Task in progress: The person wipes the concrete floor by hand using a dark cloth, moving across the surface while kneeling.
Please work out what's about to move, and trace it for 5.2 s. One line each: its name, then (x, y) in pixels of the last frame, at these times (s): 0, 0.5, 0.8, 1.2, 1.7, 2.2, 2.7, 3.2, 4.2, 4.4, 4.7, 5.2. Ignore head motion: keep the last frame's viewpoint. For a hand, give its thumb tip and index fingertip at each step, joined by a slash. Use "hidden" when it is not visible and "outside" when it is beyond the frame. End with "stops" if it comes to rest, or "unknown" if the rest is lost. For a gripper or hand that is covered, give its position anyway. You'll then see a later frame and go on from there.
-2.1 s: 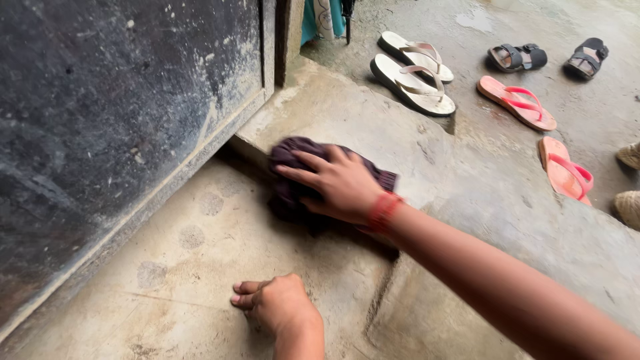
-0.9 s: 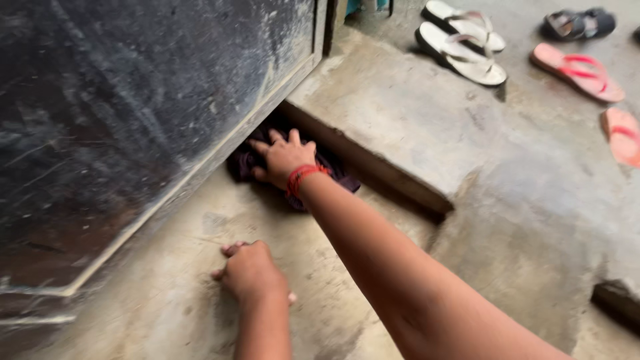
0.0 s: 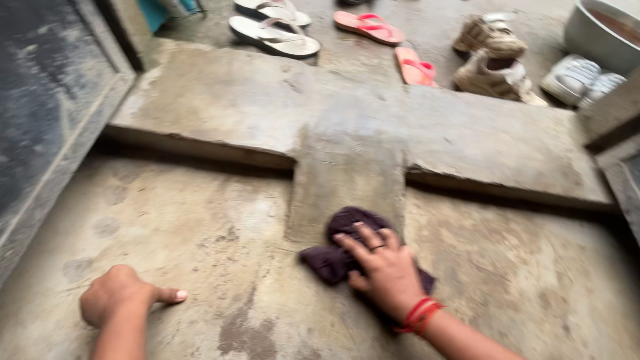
dark purple cloth: (362, 258) (580, 253) (515, 228) (524, 213) (606, 148) (511, 142) (523, 137) (590, 168) (607, 167) (582, 159) (488, 128) (511, 148)
right hand: (351, 276)/(336, 232) (545, 234)/(562, 210) (494, 220)/(504, 196) (511, 216)/(513, 187) (597, 139)/(618, 124) (470, 138)/(492, 122) (516, 132)/(530, 118) (570, 147)/(590, 144) (589, 158)/(607, 148) (563, 142)/(582, 132) (466, 131)/(475, 112) (504, 152)/(500, 130)

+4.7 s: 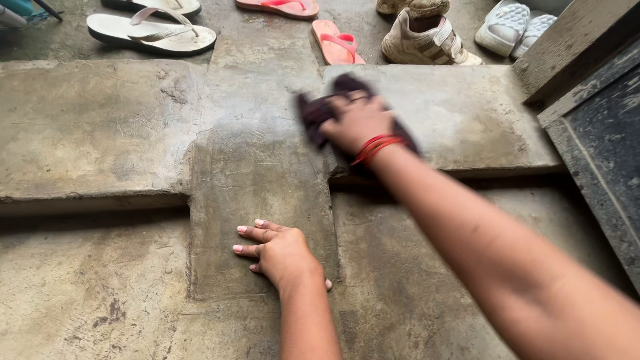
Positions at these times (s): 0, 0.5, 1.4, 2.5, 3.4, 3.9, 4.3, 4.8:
dark purple cloth: (352, 122) (379, 143) (334, 227) (503, 237) (589, 250) (603, 310) (629, 326) outside
left hand: (326, 282)/(254, 221) (317, 286)/(239, 226) (288, 273)/(267, 227) (283, 251)/(284, 241) (283, 259)/(273, 245) (309, 285)/(289, 249) (310, 286)/(298, 230) outside/(232, 345)
right hand: (327, 132)/(335, 104) (372, 150)/(364, 123) (312, 259)/(301, 227) (457, 245)/(477, 208) (565, 239)/(581, 214) (561, 316)/(569, 271) (579, 321)/(586, 273) outside

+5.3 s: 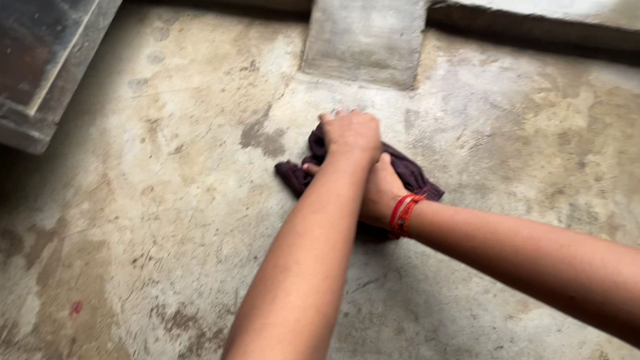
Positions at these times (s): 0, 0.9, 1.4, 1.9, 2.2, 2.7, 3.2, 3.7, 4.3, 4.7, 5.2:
dark purple cloth: (365, 182) (359, 175) (519, 123) (408, 107) (342, 197) (446, 129) (363, 133) (371, 122) (410, 132) (433, 141) (429, 195)
left hand: (369, 142)/(364, 128) (300, 150)/(293, 149) (286, 169)/(271, 126) (286, 174)/(279, 136) (266, 158)/(281, 133) (287, 171)/(272, 133) (310, 191)/(280, 169) (330, 198)/(282, 150) (367, 203)/(307, 157) (376, 202)/(323, 152) (414, 242)/(404, 191)
right hand: (331, 193)/(313, 169) (337, 192)/(313, 169) (497, 108)/(500, 83) (386, 114)/(379, 91) (337, 219)/(300, 207) (431, 142)/(412, 119) (347, 152)/(329, 132) (356, 147)/(341, 124) (390, 157)/(372, 131) (402, 162)/(385, 134) (428, 233)/(412, 220)

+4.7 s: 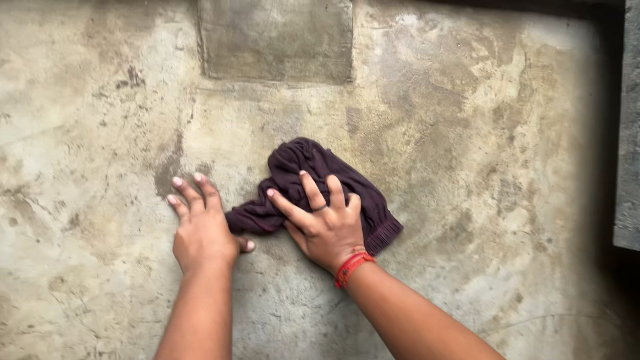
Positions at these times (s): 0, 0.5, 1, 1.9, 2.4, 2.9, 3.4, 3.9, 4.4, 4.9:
dark purple cloth: (318, 200) (302, 250) (330, 324) (367, 293) (411, 254) (269, 235) outside outside (138, 261) (173, 317)
left hand: (247, 242)/(187, 167) (276, 296)/(275, 248) outside/(292, 319) (347, 327)/(339, 286) (375, 268)/(376, 228) (228, 257)/(226, 213) outside outside (96, 272)/(80, 234) (141, 346)/(122, 316)
right hand: (280, 213)/(263, 187) (291, 290)/(277, 278) outside/(300, 359) (371, 330)/(345, 323) (409, 276)/(381, 270) (255, 264)/(229, 246) outside outside (130, 283)/(84, 273) (173, 351)/(142, 346)

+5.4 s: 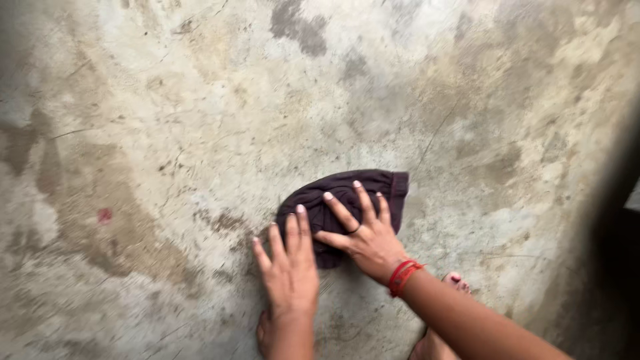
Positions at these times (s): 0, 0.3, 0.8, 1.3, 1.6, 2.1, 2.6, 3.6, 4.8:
dark purple cloth: (342, 212) (287, 160) (227, 102) (250, 157) (322, 202) (317, 188) (178, 99) (472, 204) (441, 249)
left hand: (298, 251)/(294, 208) (235, 187)/(232, 144) (186, 127)/(169, 78) (209, 195)/(195, 165) (289, 237)/(279, 222) (269, 207)/(263, 172) (132, 140)/(93, 79) (420, 224)/(426, 191) (391, 256)/(401, 232)
right hand: (342, 240)/(314, 233) (287, 180)/(254, 172) (224, 122)/(190, 102) (250, 191)/(218, 181) (325, 239)/(296, 228) (309, 208)/(283, 193) (159, 114)/(121, 100) (466, 235)/(443, 222) (434, 278)/(415, 251)

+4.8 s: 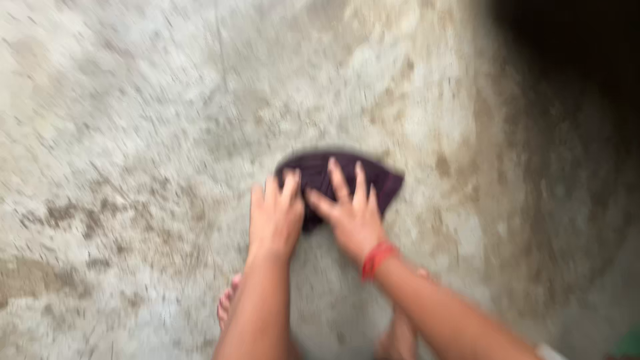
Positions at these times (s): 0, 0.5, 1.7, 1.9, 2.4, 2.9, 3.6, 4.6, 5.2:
dark purple cloth: (335, 185) (321, 188) (355, 273) (318, 299) (150, 201) (144, 220) outside outside outside
left hand: (292, 210)/(294, 184) (274, 212)/(280, 183) (316, 294)/(323, 260) (271, 332)/(277, 292) (91, 239)/(84, 202) (115, 268)/(94, 239) outside outside outside
right hand: (339, 214)/(310, 196) (326, 208)/(300, 199) (354, 307)/(332, 278) (319, 328)/(291, 310) (150, 222)/(114, 214) (154, 248)/(117, 248) outside outside outside

